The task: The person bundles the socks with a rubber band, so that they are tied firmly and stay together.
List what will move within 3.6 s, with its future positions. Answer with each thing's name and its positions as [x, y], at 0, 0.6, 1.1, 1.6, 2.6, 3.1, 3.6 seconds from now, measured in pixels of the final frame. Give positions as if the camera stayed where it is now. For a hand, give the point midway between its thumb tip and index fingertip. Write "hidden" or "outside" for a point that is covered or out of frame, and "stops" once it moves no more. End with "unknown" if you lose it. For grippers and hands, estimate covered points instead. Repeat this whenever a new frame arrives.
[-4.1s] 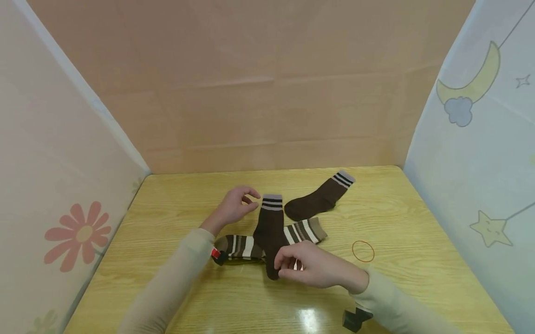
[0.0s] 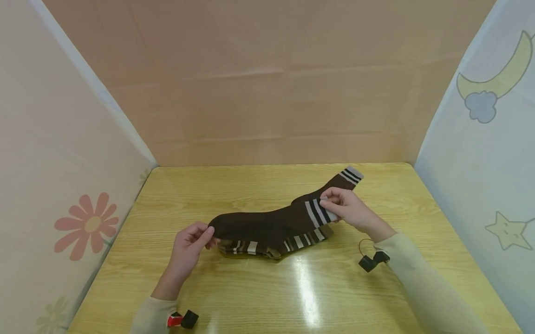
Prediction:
dark brown sock with gray striped cuff: [273, 227] [275, 233] [275, 236] stops
left hand: [215, 235] [221, 238] [226, 245] [225, 250] [225, 247] [225, 247] [222, 244]
right hand: [326, 204] [327, 212] [326, 217] [326, 218] [327, 222] stops

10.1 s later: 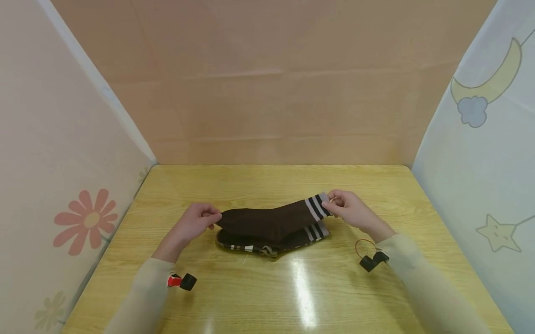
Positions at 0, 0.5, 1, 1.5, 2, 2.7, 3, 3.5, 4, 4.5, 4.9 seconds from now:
dark brown sock with gray striped cuff: [274, 222] [273, 230] [272, 234] [272, 233] [275, 230] stops
left hand: [223, 218] [222, 227] [224, 232] [224, 234] [227, 227] [240, 208] [281, 212] [305, 221] [308, 227] stops
right hand: [329, 206] [326, 216] [324, 224] [325, 226] [326, 223] [337, 216] [348, 228] [366, 242] stops

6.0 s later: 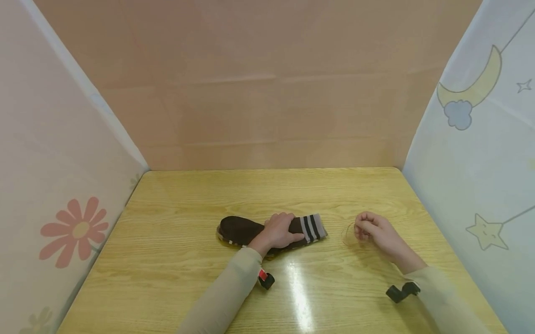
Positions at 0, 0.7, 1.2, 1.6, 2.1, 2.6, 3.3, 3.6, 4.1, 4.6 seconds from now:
red rubber band: [351, 235] [347, 230] [341, 232] [339, 234] [339, 227] [324, 225] [304, 221] [301, 220] [298, 226] [302, 229]
right hand: [362, 225] [350, 222] [347, 230] [343, 230] [339, 219] [326, 219] [304, 220] [300, 221] [298, 231] [303, 231]

